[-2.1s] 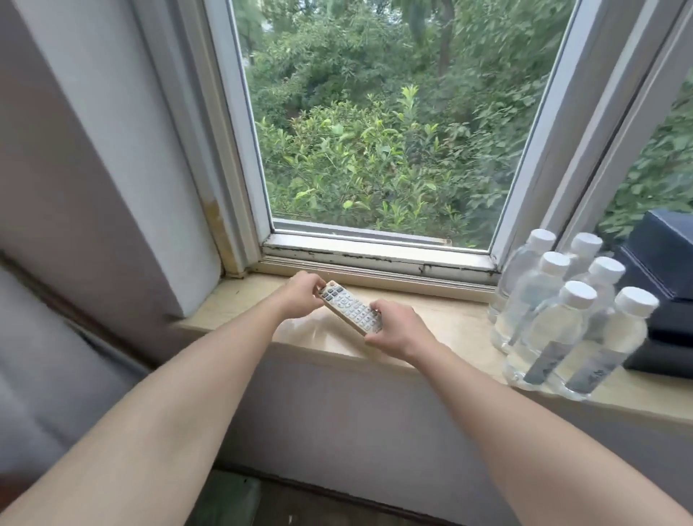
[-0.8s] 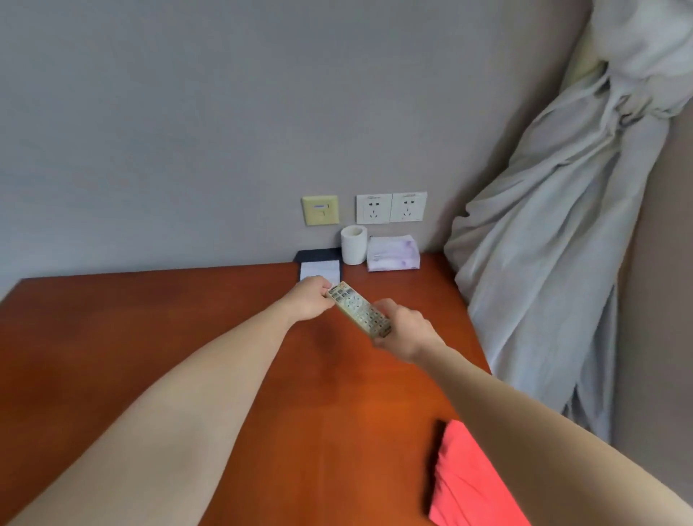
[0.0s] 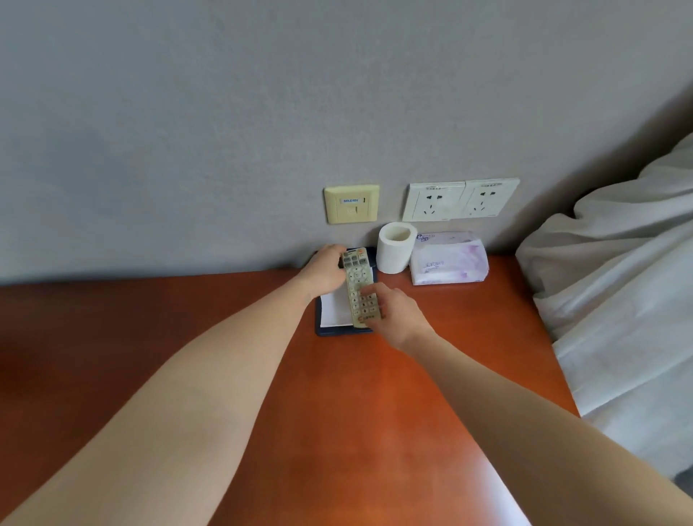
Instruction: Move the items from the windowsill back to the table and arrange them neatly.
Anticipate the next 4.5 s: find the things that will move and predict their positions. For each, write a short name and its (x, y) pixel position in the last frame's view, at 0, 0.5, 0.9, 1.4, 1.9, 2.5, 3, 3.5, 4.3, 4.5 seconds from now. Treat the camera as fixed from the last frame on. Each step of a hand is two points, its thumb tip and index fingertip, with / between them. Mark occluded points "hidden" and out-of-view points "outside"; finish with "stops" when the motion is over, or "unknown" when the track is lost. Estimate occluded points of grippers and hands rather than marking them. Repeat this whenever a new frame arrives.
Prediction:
left hand: (340, 268)/(343, 255) (349, 270)/(353, 250) (352, 278)/(357, 252) (351, 284)/(352, 257) (431, 335)/(432, 279) outside unknown
right hand: (368, 319)/(363, 291) (377, 293)/(365, 277) (378, 287)/(373, 271) (387, 296)/(380, 277) (512, 356)/(501, 307) outside unknown

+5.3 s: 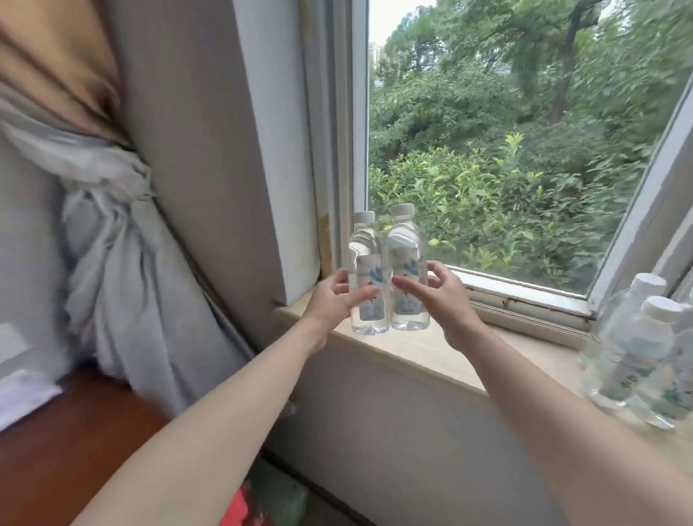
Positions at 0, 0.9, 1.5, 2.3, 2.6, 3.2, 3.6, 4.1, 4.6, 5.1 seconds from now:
white-capped water bottle: (367, 275) outside outside outside outside outside stops
white-capped water bottle: (406, 269) (11, 369) outside outside outside outside stops
left hand: (380, 286)/(363, 273) outside outside outside outside outside outside outside (229, 329)/(238, 304) (406, 407)/(423, 372)
right hand: (391, 281)/(405, 269) outside/(14, 368) outside outside outside outside outside (19, 404)/(32, 379) (282, 335)/(283, 318) (463, 455)/(470, 431)

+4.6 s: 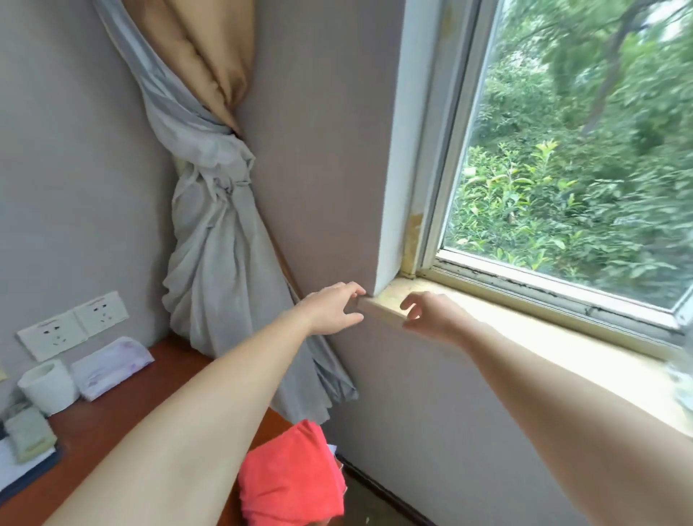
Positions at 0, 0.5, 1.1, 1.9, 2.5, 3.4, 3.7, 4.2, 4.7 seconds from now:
white-capped water bottle: hidden outside outside outside outside (310, 387) (110, 451) outside outside
white-capped water bottle: hidden outside outside outside outside (349, 374) (174, 418) outside outside
left hand: (361, 315)/(362, 293) (547, 404)/(556, 374) outside outside outside (324, 408)/(298, 376) (139, 463)/(116, 422) outside outside
right hand: (406, 325)/(401, 310) (610, 453)/(609, 432) outside outside outside (339, 397)/(349, 370) (167, 445)/(184, 404) outside outside

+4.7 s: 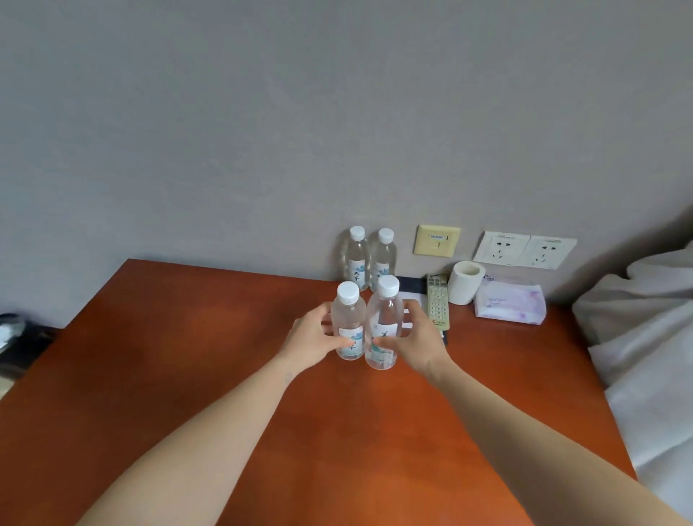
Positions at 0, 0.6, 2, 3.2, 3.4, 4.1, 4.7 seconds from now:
white-capped water bottle: (349, 322) (351, 286) (353, 276) stops
white-capped water bottle: (384, 323) (378, 293) (382, 279) stops
left hand: (353, 343)/(348, 311) (352, 302)/(350, 277) (438, 354)/(446, 327) unknown
right hand: (375, 341)/(390, 308) (367, 301)/(385, 283) (497, 378)/(504, 361) unknown

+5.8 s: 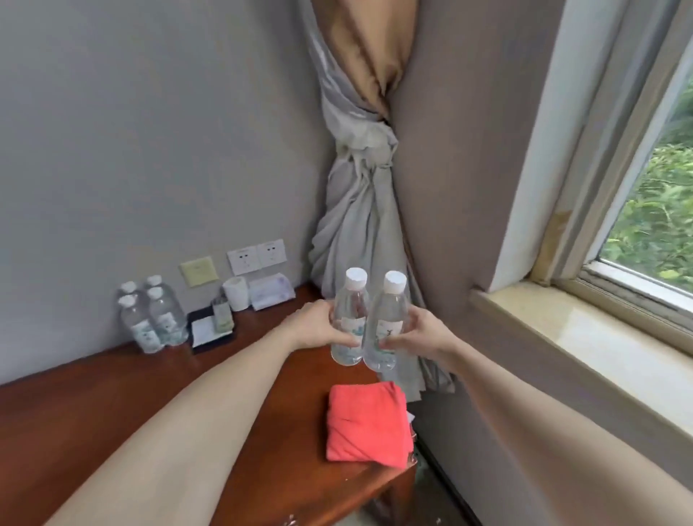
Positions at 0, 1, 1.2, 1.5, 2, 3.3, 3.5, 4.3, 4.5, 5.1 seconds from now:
white-capped water bottle: (350, 318) (137, 341) (128, 337) stops
white-capped water bottle: (386, 322) (175, 334) (165, 331) stops
left hand: (361, 344)/(354, 322) (157, 355)/(151, 350) (146, 351)/(140, 344) (146, 357)/(139, 342) (149, 353)/(142, 344) (139, 351)/(125, 341) (140, 363)/(126, 356) (318, 368)/(326, 310) (416, 374)/(432, 314) outside
right hand: (379, 346)/(383, 321) (177, 351)/(177, 333) (164, 346)/(169, 328) (154, 343)/(167, 329) (154, 339)/(170, 325) (150, 339)/(168, 323) (151, 343)/(167, 330) (351, 364)/(359, 306) (450, 388)/(468, 324) outside

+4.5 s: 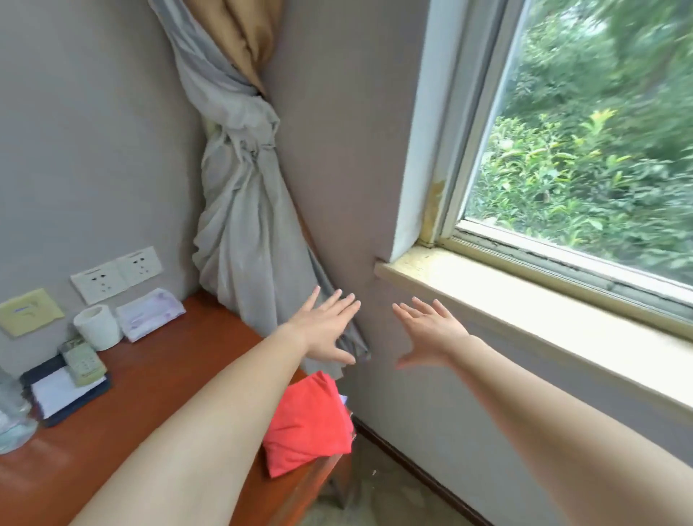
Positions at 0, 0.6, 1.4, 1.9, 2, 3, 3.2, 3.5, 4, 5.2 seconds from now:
dark blue tissue box cover: hidden outside outside outside outside outside (666, 245) (480, 230) (259, 271) outside
left hand: (358, 358)/(359, 295) (675, 423)/outside outside outside outside outside (629, 261)/(630, 221) (454, 254)/(443, 217) (236, 313)/(218, 270) outside
right hand: (391, 362)/(393, 298) outside outside outside outside outside outside (504, 250)/(495, 211) (287, 281)/(265, 249) outside

